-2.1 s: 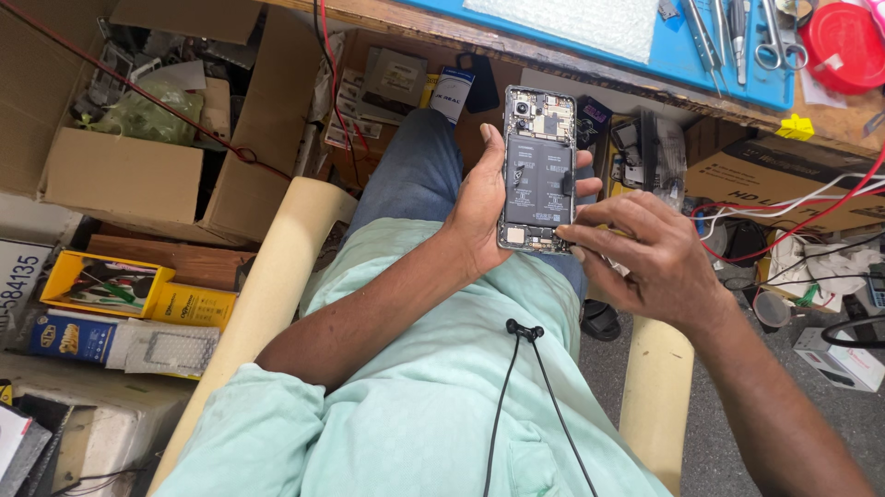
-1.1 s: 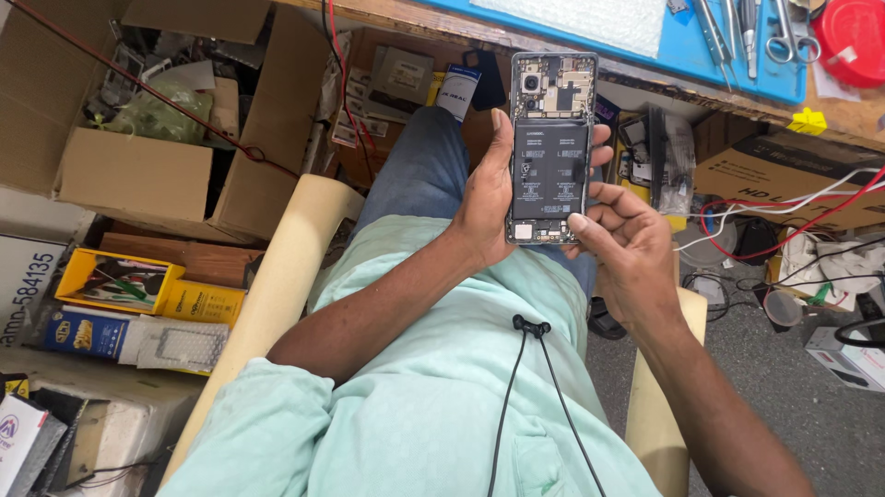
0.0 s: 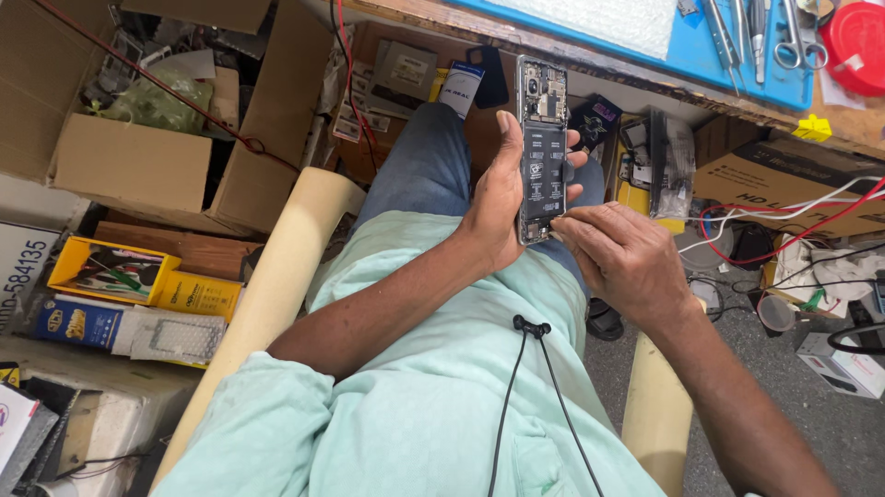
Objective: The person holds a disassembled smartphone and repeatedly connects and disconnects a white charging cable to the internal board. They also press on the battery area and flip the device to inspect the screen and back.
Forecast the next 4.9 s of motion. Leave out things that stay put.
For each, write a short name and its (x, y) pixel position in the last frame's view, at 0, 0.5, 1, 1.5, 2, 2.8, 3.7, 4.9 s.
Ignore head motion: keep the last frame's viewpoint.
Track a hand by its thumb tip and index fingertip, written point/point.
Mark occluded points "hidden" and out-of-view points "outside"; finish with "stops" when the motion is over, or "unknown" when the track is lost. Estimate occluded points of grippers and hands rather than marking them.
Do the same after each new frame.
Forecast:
disassembled smartphone: (542, 152) (530, 149) (543, 152) (542, 152) (545, 142) (543, 145) (539, 146) (577, 136)
left hand: (499, 118)/(570, 132) (491, 121)/(554, 132) (489, 118)/(569, 122) (485, 115)/(568, 118) (485, 114)/(577, 108) (488, 118)/(574, 116) (483, 123)/(569, 117) (574, 207)/(569, 129)
right hand: (561, 239)/(559, 222) (559, 239)/(554, 223) (571, 229)/(569, 214) (605, 208)/(609, 195) (566, 222)/(591, 169) (557, 224)/(588, 170) (556, 223)/(592, 176) (586, 210)/(622, 157)

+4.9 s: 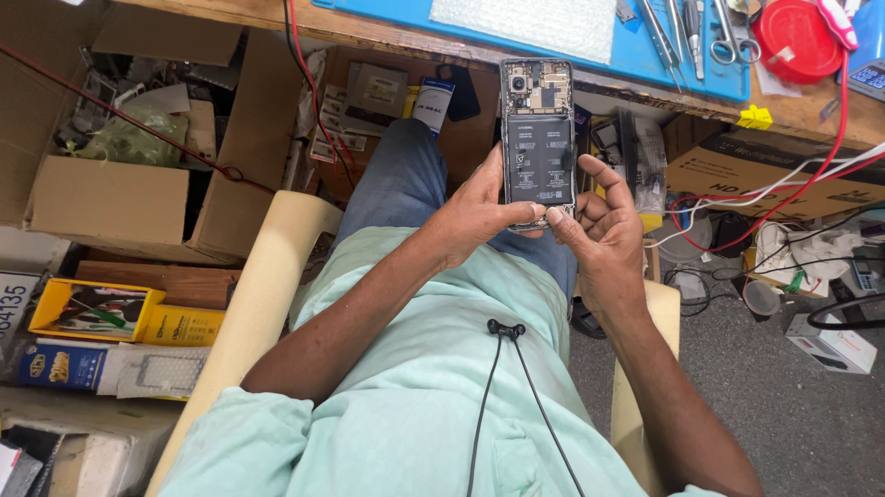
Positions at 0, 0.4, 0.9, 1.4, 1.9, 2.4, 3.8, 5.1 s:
disassembled smartphone: (538, 144) (548, 142) (541, 140) (531, 140) (522, 142) (529, 135) (540, 121) (539, 128)
left hand: (540, 212)/(531, 137) (543, 214)/(542, 142) (540, 193)/(540, 132) (509, 150)/(538, 126) (510, 150)/(522, 119) (504, 152)/(535, 130) (550, 201)/(520, 125) (559, 208)/(542, 125)
right hand: (552, 213)/(583, 160) (560, 218)/(596, 162) (555, 233)/(565, 216) (546, 232)/(553, 217) (547, 233)/(549, 217) (545, 229)/(542, 220) (569, 206)/(573, 185) (593, 214)/(582, 203)

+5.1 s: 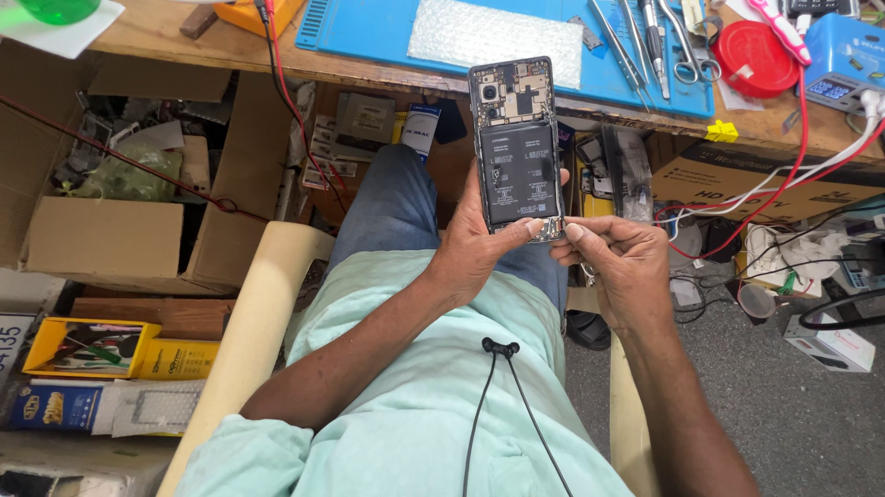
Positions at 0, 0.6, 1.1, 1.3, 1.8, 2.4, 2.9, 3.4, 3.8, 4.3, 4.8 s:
disassembled smartphone: (517, 150) (517, 152) (515, 155) (514, 157) (518, 157) (525, 157) (524, 154) (515, 158) (507, 159) (502, 160) (500, 158)
left hand: (540, 226)/(520, 147) (538, 226)/(521, 149) (538, 226)/(516, 149) (539, 226)/(516, 152) (538, 229)/(518, 155) (539, 231)/(506, 148) (537, 228)/(503, 146) (535, 228)/(511, 156) (540, 232)/(514, 169) (538, 230)/(517, 174) (537, 230)/(518, 180)
right hand: (575, 229)/(564, 219) (573, 232)/(565, 221) (576, 231)/(564, 224) (577, 232)/(563, 224) (575, 229)/(564, 231) (559, 232)/(558, 228) (561, 233)/(556, 227) (560, 232)/(554, 228) (553, 232)/(549, 229) (548, 238)/(543, 230) (544, 240)/(542, 231)

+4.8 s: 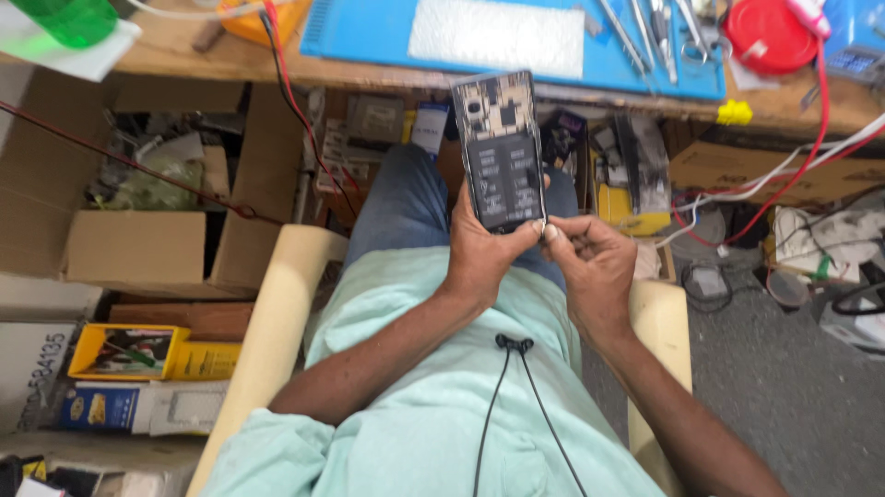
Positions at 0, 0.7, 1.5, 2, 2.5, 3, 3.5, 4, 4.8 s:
disassembled smartphone: (502, 155) (545, 168) (517, 221) (532, 193) (507, 213) (509, 210) (515, 212) (517, 213) (521, 220)
left hand: (542, 225)/(520, 176) (559, 242)/(550, 180) (494, 212)/(499, 186) unknown
right hand: (551, 235)/(548, 226) (587, 157)/(580, 128) (532, 205)/(544, 188) (540, 198)/(554, 163) (524, 201)/(523, 186) (541, 184)/(535, 159) (541, 187)/(551, 149) (537, 186)/(541, 158) (532, 173)/(539, 161)

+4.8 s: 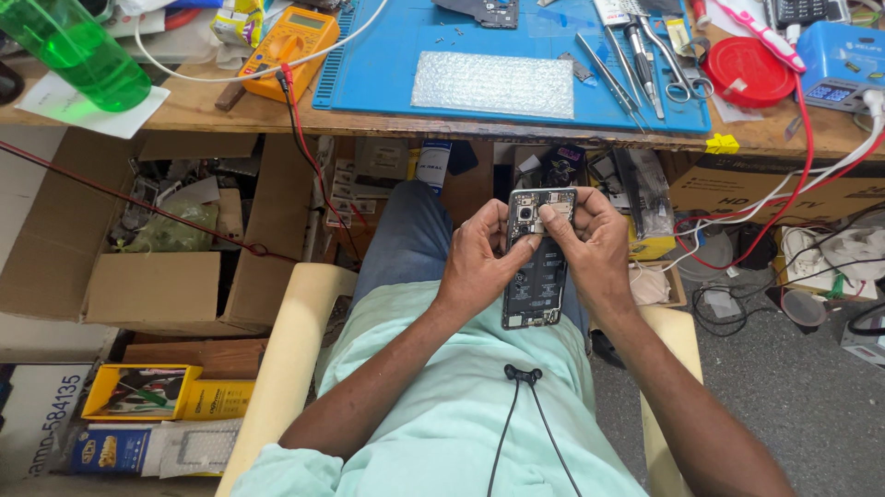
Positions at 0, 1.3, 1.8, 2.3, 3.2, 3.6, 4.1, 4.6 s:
disassembled smartphone: (536, 258) (509, 185) (495, 184) (510, 172) (672, 264) (788, 196) (633, 129) (518, 194)
white multi-head charging cable: (722, 222) (722, 222) (722, 222) (722, 222) (810, 306) (723, 324) (708, 316) outside
left hand: (538, 239)/(523, 235) (519, 226)/(516, 189) (500, 210)/(508, 174) (521, 204)/(523, 174) (678, 295)/(682, 287) (778, 219)/(792, 204) (631, 147)/(645, 117) (520, 199)/(546, 180)
right hand: (545, 213)/(552, 201) (522, 264)/(541, 199) (600, 233)/(592, 232) (665, 279)/(671, 263) (856, 300)/(819, 315) (771, 361)/(733, 334) (859, 485)/(836, 462) outside

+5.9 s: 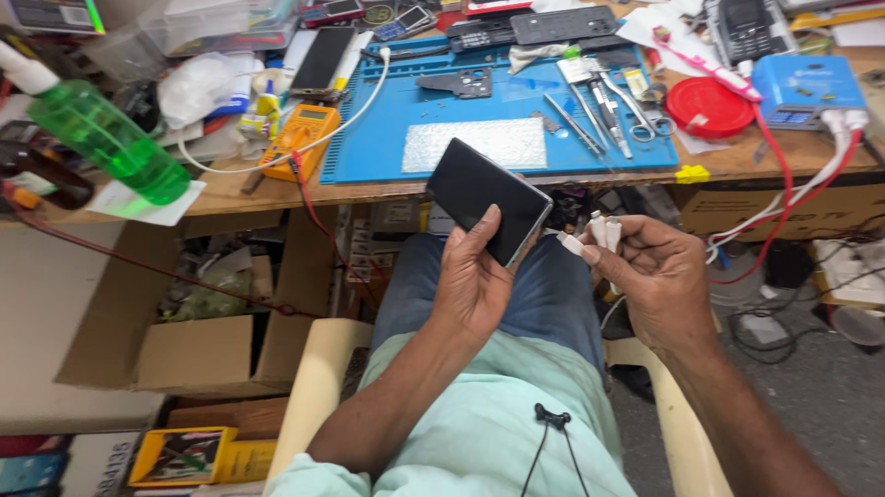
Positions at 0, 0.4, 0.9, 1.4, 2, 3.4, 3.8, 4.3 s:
disassembled smartphone: (489, 202) (493, 210) (475, 196) (475, 186) (543, 197) (566, 190) (567, 189) (559, 193)
white multi-head charging cable: (606, 269) (585, 245) (577, 246) (576, 247) (580, 331) (618, 338) stops
left hand: (490, 214)/(490, 200) (490, 218)/(492, 208) (493, 221)/(484, 194) (497, 212)/(487, 193) (533, 216)/(550, 200) (583, 184)/(586, 141) (525, 173)/(516, 137) (539, 225)/(545, 215)
right hand: (590, 251)/(592, 229) (569, 261)/(568, 234) (564, 261)/(566, 240) (561, 256)/(566, 242) (563, 252)/(561, 229) (582, 242)/(581, 227) (588, 237)/(585, 220) (579, 238)/(578, 223)

